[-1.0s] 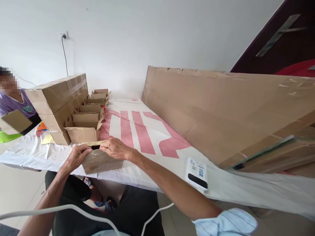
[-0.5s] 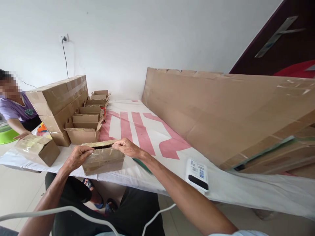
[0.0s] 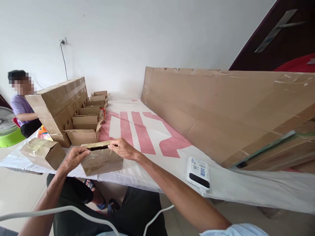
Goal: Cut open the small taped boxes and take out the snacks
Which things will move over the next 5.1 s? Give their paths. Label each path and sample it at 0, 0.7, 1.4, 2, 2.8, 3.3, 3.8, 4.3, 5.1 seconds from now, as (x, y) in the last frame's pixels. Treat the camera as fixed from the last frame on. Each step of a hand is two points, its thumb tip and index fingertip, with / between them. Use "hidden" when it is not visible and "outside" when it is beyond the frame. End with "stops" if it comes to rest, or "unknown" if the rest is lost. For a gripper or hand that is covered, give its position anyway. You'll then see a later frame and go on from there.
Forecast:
green and white snack carton: hidden hidden hidden hidden (101, 160) (101, 160) (101, 160) (101, 154) (100, 141)
right hand: (108, 147)/(116, 150) (114, 164)/(114, 167) (112, 166)/(113, 169) (112, 161)/(116, 162) (117, 165)/(112, 160) (119, 170)/(113, 168) (109, 161)/(110, 164) unknown

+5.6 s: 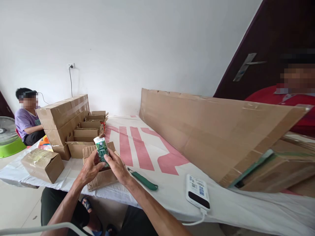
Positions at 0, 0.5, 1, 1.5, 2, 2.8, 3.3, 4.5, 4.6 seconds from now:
small cardboard box with notched flaps: (102, 169) (102, 169) (102, 169) (102, 169) (102, 169) (102, 169) (105, 173) (134, 144) (134, 144)
green and white snack carton: (102, 151) (106, 142) (105, 139) (104, 140) (104, 140) (106, 132) (74, 135) (90, 160) (91, 160)
left hand: (107, 163)/(107, 150) (107, 153)/(108, 142) (106, 151)/(107, 141) (106, 151)/(107, 140) (106, 151)/(106, 140) (107, 146)/(105, 133) (78, 139)/(76, 138) (82, 166)/(89, 159) (83, 166)/(91, 159)

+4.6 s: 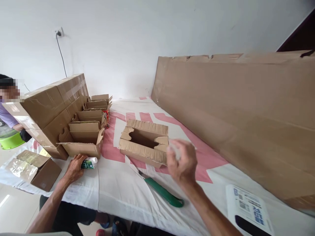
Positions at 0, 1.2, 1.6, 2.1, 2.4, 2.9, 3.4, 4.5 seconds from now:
green and white snack carton: (89, 163) (100, 139) (103, 131) (103, 125) (103, 126) (98, 130) stops
open empty cardboard box: (83, 142) (88, 128) (91, 121) (92, 116) (93, 116) (92, 116) (94, 115) (94, 115)
open empty cardboard box: (89, 120) (93, 110) (95, 106) (96, 102) stops
left hand: (80, 169)/(89, 159) (94, 147)/(98, 139) (99, 137)/(101, 130) (98, 132)/(101, 126) (97, 132)/(100, 128) (92, 133)/(95, 129) (105, 124)/(107, 126) (145, 162)/(134, 164)
right hand: (165, 149)/(163, 144) (153, 184)/(150, 175) (153, 184)/(150, 175) (154, 184)/(150, 175) (154, 184)/(150, 175) (154, 184)/(150, 175) (152, 182)/(149, 174) (151, 181)/(148, 172)

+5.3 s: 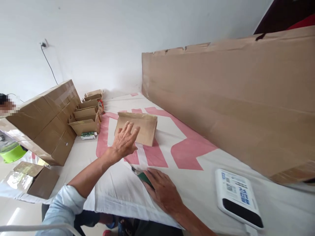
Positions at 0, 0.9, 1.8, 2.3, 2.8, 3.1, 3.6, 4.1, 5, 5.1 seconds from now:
small cardboard box with notched flaps: (136, 129) (135, 130) (100, 142) (81, 136) (79, 137) (77, 143) stops
small taped cardboard box with purple packet: (32, 180) (32, 180) (32, 180) (32, 180) (32, 180) (32, 180) (32, 180) (32, 180) (65, 191) (78, 190)
left hand: (135, 147)/(140, 129) (130, 146)/(129, 146) (91, 150)/(97, 150) (74, 143)/(78, 141) (76, 148)/(76, 138) (79, 164)/(80, 157) (84, 193)/(86, 202) (47, 203)/(45, 206) (54, 190)/(51, 181) (63, 193)/(62, 182)
right hand: (146, 180)/(143, 173) (145, 177)/(141, 169) (146, 180)/(142, 172) (146, 180)/(143, 173) (146, 180)/(145, 175) (147, 177)/(146, 175) (154, 174)/(153, 171) (155, 177)/(155, 173) stops

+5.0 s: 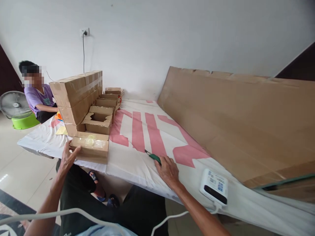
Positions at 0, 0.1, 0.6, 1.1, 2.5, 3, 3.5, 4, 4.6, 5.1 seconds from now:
green utility knife: (155, 158) (155, 158) (155, 158) (155, 158) (154, 150) (136, 145) (137, 147) (129, 147) (118, 147) (113, 146)
small taped cardboard box with purple packet: (90, 147) (101, 148) (113, 149) (113, 149) (113, 149) (115, 149) (115, 151) (116, 152) (114, 154) (114, 153)
left hand: (80, 146)/(73, 141) (88, 149)/(83, 143) (89, 144)/(89, 150) (93, 143)/(92, 145) (95, 141)/(94, 140) (97, 144)/(97, 141) (99, 145)/(102, 141) (100, 150)/(102, 146) (99, 155)/(101, 147) (98, 155)/(101, 148)
right hand: (157, 160)/(156, 160) (156, 160)/(157, 160) (156, 159)/(156, 159) (156, 159)/(157, 160) (152, 152)/(152, 154) (136, 145)/(136, 151) (137, 150)/(136, 154) unknown

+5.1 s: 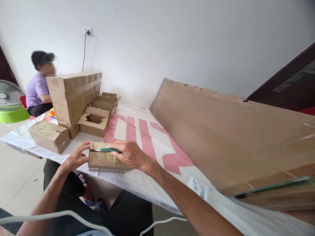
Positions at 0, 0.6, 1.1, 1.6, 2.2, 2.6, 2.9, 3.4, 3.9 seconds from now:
green utility knife: (110, 150) (112, 149) (146, 142) (145, 161) (153, 166) stops
left hand: (92, 158)/(96, 151) (92, 158)/(96, 149) (93, 155)/(96, 144) (93, 155)/(94, 140) (93, 161)/(94, 139) (94, 161)/(96, 134) (94, 158)/(96, 132) (99, 151)/(95, 133) (98, 146)/(94, 133)
right hand: (113, 151)/(108, 151) (118, 149)/(116, 151) (146, 144)/(143, 146) (146, 164)/(144, 160) (123, 159)/(125, 147) (118, 164)/(122, 150) (117, 162)/(121, 150) (120, 161)/(123, 149) (122, 157)/(125, 146)

